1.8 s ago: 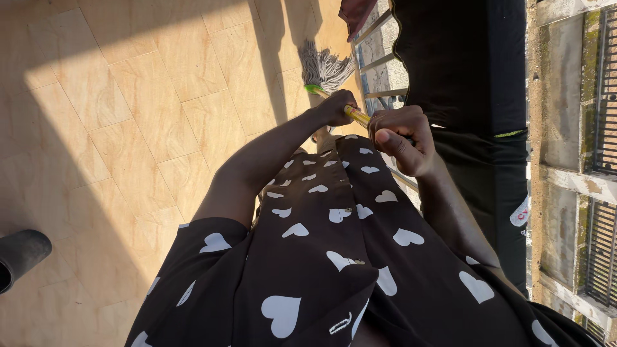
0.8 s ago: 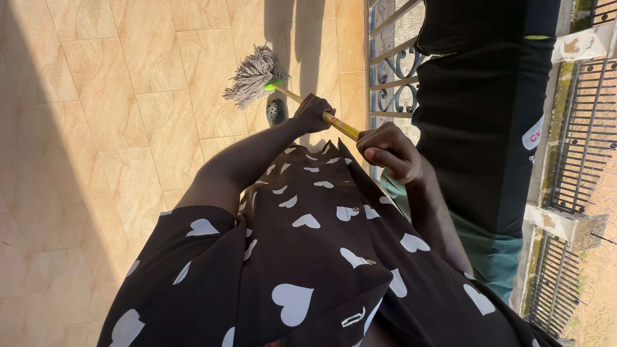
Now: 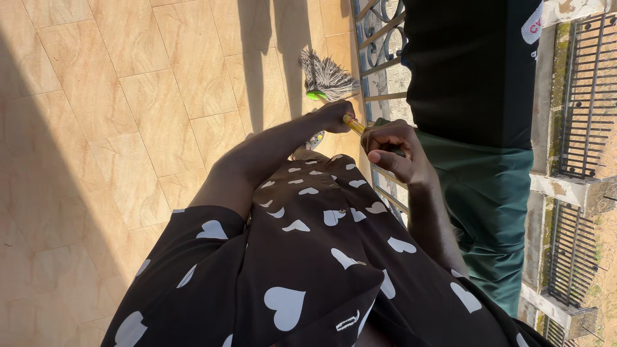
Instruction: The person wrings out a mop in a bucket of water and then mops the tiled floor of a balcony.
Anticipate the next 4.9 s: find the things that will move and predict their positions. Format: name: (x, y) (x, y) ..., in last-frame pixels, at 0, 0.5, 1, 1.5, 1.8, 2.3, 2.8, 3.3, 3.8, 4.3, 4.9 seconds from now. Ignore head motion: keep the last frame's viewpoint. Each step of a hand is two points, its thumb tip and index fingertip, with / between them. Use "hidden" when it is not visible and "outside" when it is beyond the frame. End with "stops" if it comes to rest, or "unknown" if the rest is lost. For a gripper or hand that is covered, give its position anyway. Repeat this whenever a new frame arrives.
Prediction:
string mop with yellow handle: (328, 103) (211, 159) (194, 204) (323, 194) (341, 214) (253, 241) (216, 267) (301, 249) (372, 236) (390, 258) (359, 132)
left hand: (349, 126)/(348, 125) (266, 153)/(257, 150) (265, 181)/(256, 177) (359, 204)/(346, 186) (370, 217)/(358, 205) (300, 209)/(290, 212) (264, 241)/(252, 246) (322, 235)/(310, 237) (371, 228)/(363, 227) (388, 239)/(384, 236) (359, 139)/(349, 140)
right hand: (372, 161)/(385, 162) (244, 226)/(257, 213) (289, 255)/(295, 258) (408, 270)/(389, 284) (386, 295)/(380, 292) (312, 326)/(313, 320) outside/(256, 341) outside (418, 344)/(422, 346) (466, 328)/(460, 337) (373, 219)/(383, 222)

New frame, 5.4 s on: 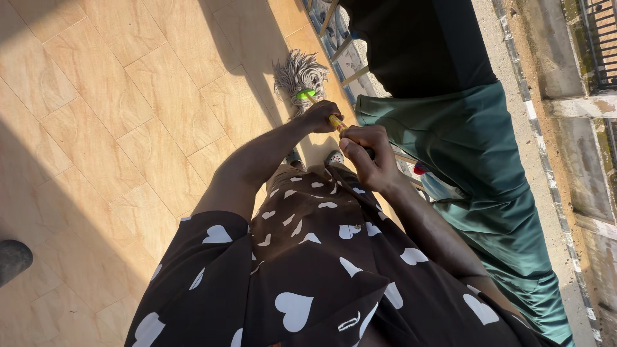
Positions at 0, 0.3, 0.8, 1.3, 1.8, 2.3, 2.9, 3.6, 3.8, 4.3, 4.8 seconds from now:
string mop with yellow handle: (314, 102) (311, 54) (321, 11) outside outside (107, 49) (127, 113) outside outside outside outside
left hand: (341, 124)/(338, 120) (330, 97)/(327, 91) (345, 53)/(337, 58) (303, 35)/(299, 30) outside/(192, 7) (191, 72)/(183, 72) (215, 127)/(213, 117) (38, 164)/(45, 173) (14, 163)/(23, 177) (51, 97)/(42, 105) (81, 99)/(81, 105)
right hand: (346, 144)/(361, 154) (349, 104)/(364, 113) outside/(392, 12) outside outside (121, 45)/(143, 51) (66, 170)/(98, 178) outside outside outside outside

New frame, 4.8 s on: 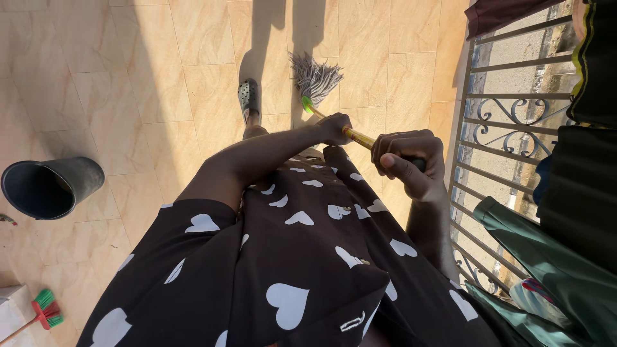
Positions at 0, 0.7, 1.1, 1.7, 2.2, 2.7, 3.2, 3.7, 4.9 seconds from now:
string mop with yellow handle: (321, 116) outside outside (227, 37) (259, 125) (235, 195) (231, 262) (251, 282) outside
left hand: (351, 138)/(343, 139) (263, 8)/(259, 5) (240, 1)/outside (282, 65)/(275, 64) (295, 120)/(289, 121) (276, 179)/(271, 175) (273, 229)/(271, 227) (283, 242)/(278, 242) (316, 288)/(311, 291)
right hand: (389, 155)/(400, 172) outside outside (233, 64)/(275, 70) (278, 154)/(304, 165) (227, 267)/(255, 265) (228, 324)/(245, 326) outside outside

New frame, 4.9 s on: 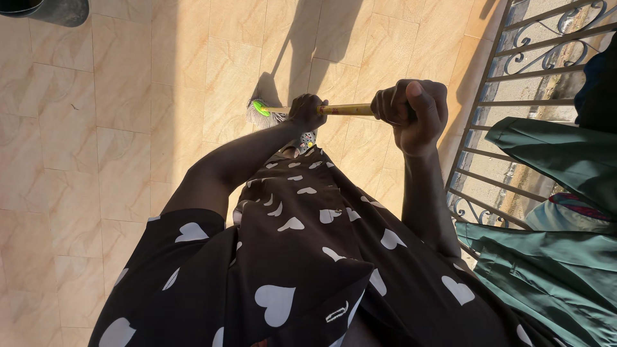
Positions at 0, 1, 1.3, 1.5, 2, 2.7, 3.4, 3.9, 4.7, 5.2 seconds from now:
string mop with yellow handle: (285, 111) (259, 154) (232, 184) (222, 206) (252, 250) (337, 299) (247, 278) (222, 318) (297, 320) (352, 327)
left hand: (328, 103)/(319, 112) (309, 151)/(297, 152) (285, 175)/(275, 174) (279, 190)/(266, 188) (302, 226)/(291, 224) (363, 287)/(346, 282) (279, 246)/(270, 249) (265, 278)/(262, 278) (329, 303)/(322, 296) (369, 307)/(355, 298)
right hand: (417, 87)/(408, 121) (282, 212)/(290, 214) (218, 276)/(239, 261) (209, 305)/(226, 286) outside outside outside outside outside outside

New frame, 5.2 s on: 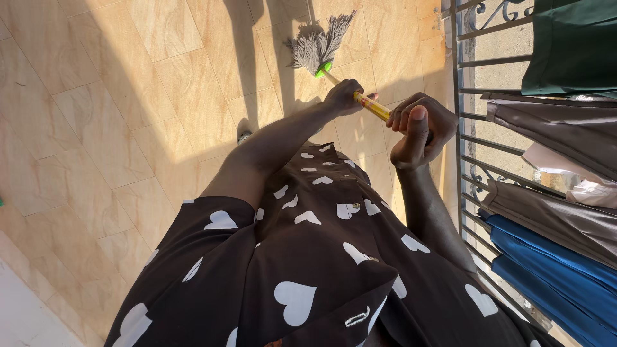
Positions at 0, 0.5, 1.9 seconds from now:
string mop with yellow handle: (337, 83) (314, 104) (389, 48)
left hand: (375, 98)/(356, 101) (343, 102)/(333, 114) (403, 86)/(393, 82)
right hand: (421, 110)/(401, 131) (454, 93)/(433, 115) outside/(526, 17)

